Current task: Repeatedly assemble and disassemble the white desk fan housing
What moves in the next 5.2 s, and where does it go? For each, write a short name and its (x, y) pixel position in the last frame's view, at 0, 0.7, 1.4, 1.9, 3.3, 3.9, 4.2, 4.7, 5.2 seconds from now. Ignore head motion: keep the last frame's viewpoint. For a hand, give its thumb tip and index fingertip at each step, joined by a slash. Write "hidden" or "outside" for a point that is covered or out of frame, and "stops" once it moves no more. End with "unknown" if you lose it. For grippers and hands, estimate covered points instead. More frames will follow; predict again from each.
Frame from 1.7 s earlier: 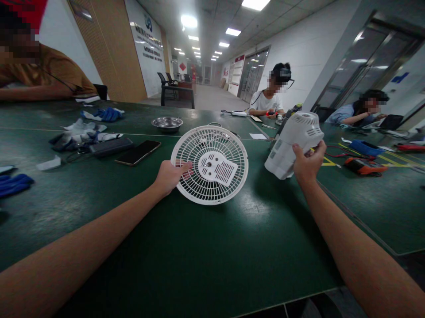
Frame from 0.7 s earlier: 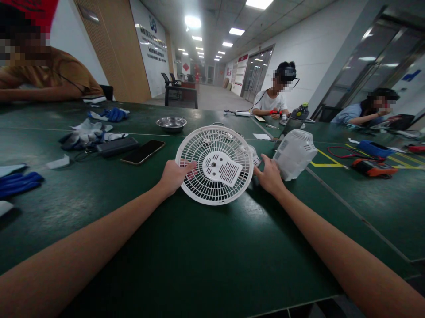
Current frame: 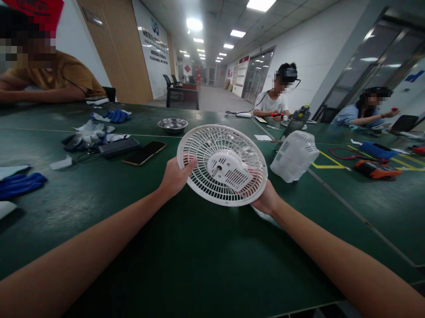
white round fan grille with motor: (222, 165) (213, 185) (213, 188) (213, 188) (212, 203) (212, 202) (212, 203) (211, 204) (223, 195)
white vented motor cover: (253, 159) (251, 159) (249, 160) (247, 158) (227, 174) stops
left hand: (197, 160)/(197, 159) (193, 161)/(199, 165) (198, 165)/(199, 167) (197, 165)/(200, 167) (214, 193)/(216, 171) (216, 191)/(217, 169) (217, 191)/(216, 169) (215, 195)/(219, 167) (217, 200)/(217, 148)
right hand: (248, 167)/(233, 168) (233, 191)/(234, 169) (253, 170)/(255, 153) (259, 158)/(252, 161) (232, 196)/(234, 159) (231, 193)/(234, 161) (232, 192)/(234, 161) (229, 198)/(234, 161) (234, 200)/(233, 157)

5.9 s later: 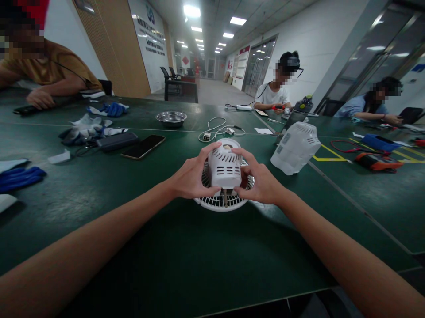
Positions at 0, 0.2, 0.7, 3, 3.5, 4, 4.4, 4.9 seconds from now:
white round fan grille with motor: (222, 185) (222, 185) (219, 183) (213, 157) stops
stack of white motor covers: (295, 148) (295, 148) (295, 148) (298, 147) (294, 140) (275, 140) (300, 138) (297, 143)
white vented motor cover: (225, 166) (226, 166) (228, 164) (264, 158) (264, 158) hidden hidden hidden
white vented motor cover: (305, 138) (305, 138) (305, 138) (304, 139) (299, 131) (280, 124) (311, 123) (310, 127)
left hand: (219, 189)/(219, 143) (218, 191)/(221, 144) (215, 177)/(212, 141) (196, 156)/(193, 157) stops
right hand: (235, 189)/(232, 152) (235, 190)/(232, 152) (242, 183)/(238, 145) (291, 146)/(308, 130) (283, 151)/(301, 147) (268, 152)/(284, 142) (293, 148)/(312, 140) (303, 141)/(324, 132)

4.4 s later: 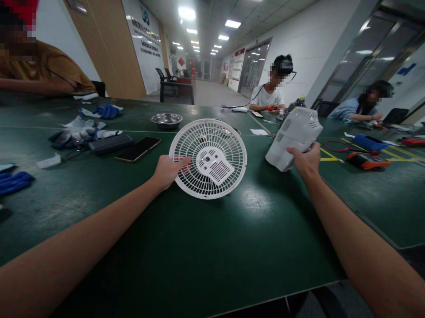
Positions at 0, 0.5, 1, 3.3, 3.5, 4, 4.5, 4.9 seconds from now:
white round fan grille with motor: (208, 159) (208, 160) (208, 159) (208, 159) (209, 159) (209, 159) (218, 158) (207, 178)
stack of white motor covers: (293, 140) (290, 144) hidden (286, 149) stops
white vented motor cover: (303, 125) (302, 128) hidden (256, 144) (252, 152) (250, 156) (247, 154) (243, 151)
left hand: (191, 159)/(189, 160) (191, 159)/(189, 160) (191, 159)/(189, 159) (191, 159)/(189, 160) (191, 159)/(189, 161) (191, 158)/(189, 161) (191, 154)/(193, 155) (180, 148)/(192, 157)
right hand: (287, 149)/(304, 141) (296, 142)/(316, 134) unknown

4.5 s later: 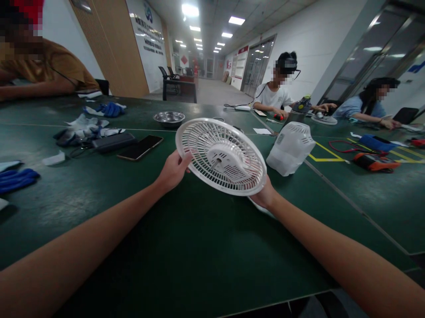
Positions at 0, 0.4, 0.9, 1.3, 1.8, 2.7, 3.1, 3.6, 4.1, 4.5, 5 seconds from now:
white round fan grille with motor: (221, 157) (209, 178) (207, 182) (208, 183) (207, 185) (207, 197) (207, 199) (206, 198) (211, 190) (219, 188) (219, 186)
white vented motor cover: (250, 153) (247, 151) (247, 151) (245, 155) (229, 150) (222, 166) stops
left hand: (193, 153)/(195, 154) (183, 147)/(194, 156) (194, 160)/(198, 162) (194, 159)/(197, 162) (195, 159)/(197, 161) (211, 186)/(214, 164) (211, 185)/(214, 167) (213, 187)/(216, 163) (209, 175)/(214, 157) (216, 195)/(214, 138) (217, 194)/(220, 149)
right hand: (248, 161)/(236, 159) (232, 174)/(237, 158) (235, 171)/(236, 157) (246, 169)/(255, 150) (240, 167)/(245, 148) (232, 187)/(233, 150) (230, 188)/(231, 149) (228, 189)/(231, 147) (234, 190)/(236, 146) (233, 191)/(233, 149) (235, 190)/(231, 153)

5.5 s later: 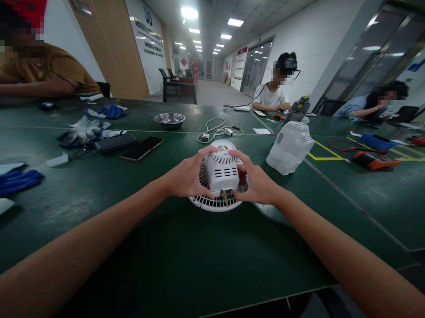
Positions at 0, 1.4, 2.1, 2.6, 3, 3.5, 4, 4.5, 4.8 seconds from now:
white round fan grille with motor: (217, 185) (217, 179) (213, 168) (215, 158) (218, 162) (209, 158) (210, 159) stops
stack of white motor covers: (290, 148) (290, 148) (290, 148) (290, 148) (290, 148) (295, 144) (288, 143) (272, 136) (285, 132)
white vented motor cover: (222, 169) (232, 157) (236, 146) (231, 156) (250, 150) (259, 157) (259, 157) hidden hidden
white vented motor cover: (297, 138) (297, 138) (297, 138) (297, 138) (297, 138) (299, 136) (291, 135) (277, 123) (295, 119)
left hand: (213, 196)/(217, 149) (190, 158)/(194, 161) (176, 144)/(188, 144) (199, 159)/(200, 158) (200, 160)/(198, 160) (195, 158)/(192, 157) stops
right hand: (232, 193)/(228, 151) (238, 179)/(242, 144) (240, 171)/(246, 144) (244, 163)/(233, 168) (249, 156)/(250, 146) (269, 153)/(275, 140) (275, 154)/(295, 146) (263, 148)/(282, 139) (275, 146)/(297, 138)

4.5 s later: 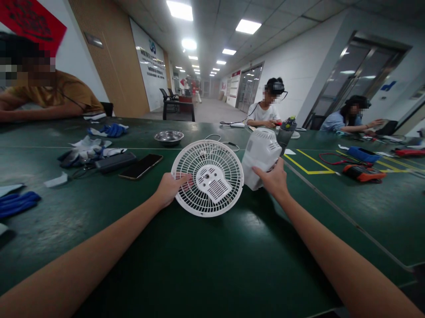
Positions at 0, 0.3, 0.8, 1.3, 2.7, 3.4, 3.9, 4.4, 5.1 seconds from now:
white round fan grille with motor: (208, 178) (207, 179) (207, 179) (207, 178) (215, 174) (207, 195) (206, 199) stops
stack of white motor covers: (262, 158) (273, 154) (284, 160) (279, 166) stops
white vented motor cover: (266, 145) (282, 140) (293, 147) (295, 143) hidden (239, 169) (239, 169) (240, 167) (220, 180)
left hand: (192, 176)/(191, 176) (192, 176)/(191, 176) (192, 176)/(192, 177) (192, 177)/(191, 176) (194, 175)/(194, 175) (186, 172)/(189, 176) (189, 175)/(191, 178) (191, 176)/(192, 180) (196, 180)/(197, 168)
right hand: (256, 166)/(273, 157) (267, 164)/(286, 156) (285, 160)/(304, 151) (287, 160)/(313, 146) unknown

